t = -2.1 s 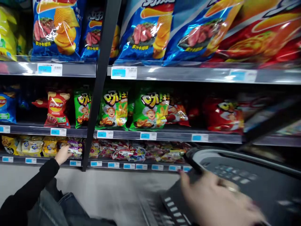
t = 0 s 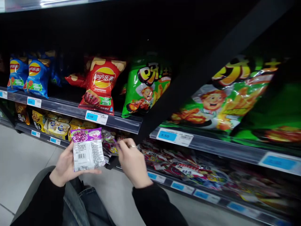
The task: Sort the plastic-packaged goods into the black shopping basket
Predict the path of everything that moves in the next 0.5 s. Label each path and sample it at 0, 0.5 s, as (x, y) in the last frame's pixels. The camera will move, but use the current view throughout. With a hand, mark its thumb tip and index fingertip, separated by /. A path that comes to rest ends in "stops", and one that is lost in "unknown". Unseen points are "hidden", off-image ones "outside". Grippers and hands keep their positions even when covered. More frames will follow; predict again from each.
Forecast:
purple and white candy packet: (88, 150) (110, 172)
purple grape candy packet: (110, 144) (148, 201)
left hand: (74, 140)/(93, 142) (89, 156)/(120, 163)
right hand: (119, 145)/(117, 146) (157, 188)/(148, 180)

